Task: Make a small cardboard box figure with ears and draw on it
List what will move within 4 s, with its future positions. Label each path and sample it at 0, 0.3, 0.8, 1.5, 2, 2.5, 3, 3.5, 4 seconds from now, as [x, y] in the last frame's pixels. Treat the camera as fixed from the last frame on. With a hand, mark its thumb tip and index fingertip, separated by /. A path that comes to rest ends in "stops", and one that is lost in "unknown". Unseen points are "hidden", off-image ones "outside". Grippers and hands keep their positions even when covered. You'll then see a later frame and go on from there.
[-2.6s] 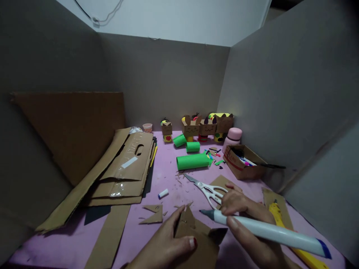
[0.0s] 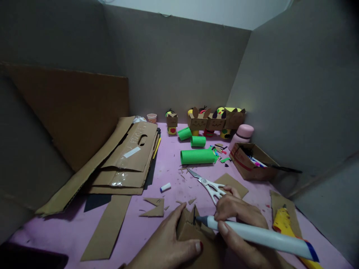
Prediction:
white marker with blue end: [259, 235] [260, 231] [264, 241] [258, 234] [264, 235] [254, 235] [259, 230] [250, 247] [257, 241]
left hand: [200, 250]/[200, 206] [201, 248]/[197, 206] [201, 246]/[199, 205] [203, 246]/[200, 206] [203, 245]/[200, 209] [203, 242]/[200, 211] [203, 244]/[200, 207] stops
right hand: [220, 224]/[221, 229] [220, 219]/[222, 222] [222, 228]/[223, 234] [218, 223]/[220, 228] [223, 222]/[226, 225] [218, 225]/[220, 233] [222, 217]/[223, 218] [216, 230]/[215, 237] [220, 219]/[219, 223]

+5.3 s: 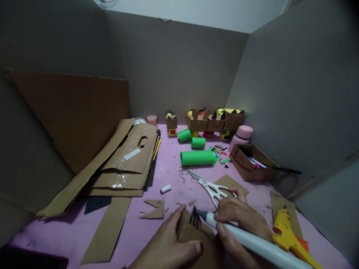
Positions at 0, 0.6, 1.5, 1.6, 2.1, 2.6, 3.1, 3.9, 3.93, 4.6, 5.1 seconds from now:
small cardboard box with ears: [200, 243] [199, 241] [198, 242] [198, 243] [198, 242] [198, 242] [199, 242] [199, 241] [199, 241] [191, 217] [195, 212]
white marker with blue end: [254, 243] [264, 249] [251, 249] [246, 250] [249, 247] [248, 247] [250, 238] [254, 238] [256, 238] [263, 216] [264, 219]
left hand: [202, 250]/[198, 209] [204, 245]/[201, 211] [201, 248]/[199, 208] [199, 249]/[198, 207] [201, 246]/[200, 212] [204, 248]/[201, 215] [205, 251]/[202, 208] [205, 246]/[202, 209] [203, 242]/[200, 207] [190, 217]/[175, 186] [197, 207]/[179, 183]
right hand: [220, 222]/[218, 227] [223, 230]/[223, 238] [219, 232]/[219, 238] [216, 233]/[215, 241] [217, 229]/[214, 236] [216, 230]/[214, 236] [220, 222]/[219, 223] [221, 222]/[221, 222] [223, 220]/[222, 221] [242, 194]/[237, 191] [244, 196]/[238, 191]

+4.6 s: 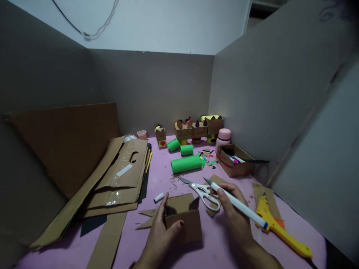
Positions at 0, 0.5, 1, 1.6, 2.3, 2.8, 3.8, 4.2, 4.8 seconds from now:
white marker with blue end: [237, 203] [238, 206] [244, 223] [244, 220] [244, 223] [237, 228] [235, 226] [247, 224] [243, 223]
left hand: [180, 218]/[167, 194] [185, 208]/[171, 191] [184, 206]/[175, 192] stops
right hand: [219, 188]/[217, 187] [220, 190]/[218, 187] [219, 210]/[215, 210] [219, 204]/[215, 204] [219, 206]/[216, 204] [213, 213]/[209, 211] [213, 209]/[209, 207] [221, 207]/[219, 208] [221, 207]/[217, 210]

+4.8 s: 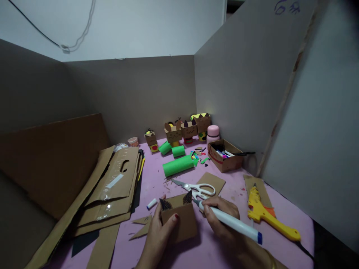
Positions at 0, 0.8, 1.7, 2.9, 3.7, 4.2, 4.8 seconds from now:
small cardboard box with ears: [179, 218] [179, 218] [179, 219] [180, 221] [188, 261] [189, 267] [190, 267]
white marker with blue end: [229, 220] [230, 219] [227, 226] [228, 234] [233, 207] [226, 220] [223, 223]
left hand: [176, 210]/[166, 197] [175, 210]/[166, 198] [176, 211]/[167, 196] [177, 214]/[168, 198] [191, 256]/[196, 245] [192, 254]/[196, 250] [193, 255]/[196, 252]
right hand: [207, 207]/[204, 210] [208, 204]/[204, 206] [203, 213]/[199, 213] [202, 220]/[198, 218] [214, 203]/[211, 211] [202, 224]/[206, 238] [200, 225]/[204, 240]

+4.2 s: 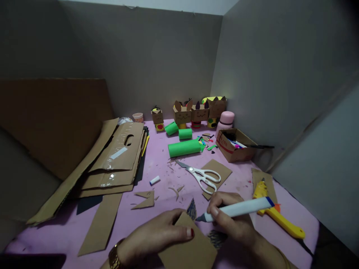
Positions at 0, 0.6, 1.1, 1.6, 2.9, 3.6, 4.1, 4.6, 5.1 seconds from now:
small cardboard box with ears: [190, 243] [189, 243] [188, 242] [189, 239] [155, 156] stops
white marker with blue end: [237, 209] [233, 211] [240, 207] [245, 205] [220, 195] [221, 201] [197, 202] [196, 200] [197, 205]
left hand: [195, 234]/[197, 229] [195, 235]/[197, 231] [194, 235]/[196, 230] [192, 227]/[195, 221] [155, 158]/[146, 144] [141, 165]/[135, 158] unknown
right hand: [210, 208]/[212, 222] [207, 209]/[209, 223] [212, 203]/[214, 213] [217, 196]/[213, 201] [206, 181]/[202, 177] [204, 186]/[200, 181] [192, 202]/[188, 190] [192, 206]/[186, 198] [188, 206]/[188, 209]

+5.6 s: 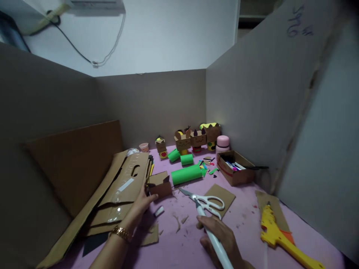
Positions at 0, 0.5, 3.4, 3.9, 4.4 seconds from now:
small cardboard box with ears: [160, 186] hidden hidden [191, 239] [192, 241]
white marker with blue end: [214, 239] [214, 225] hidden [229, 249] [210, 249]

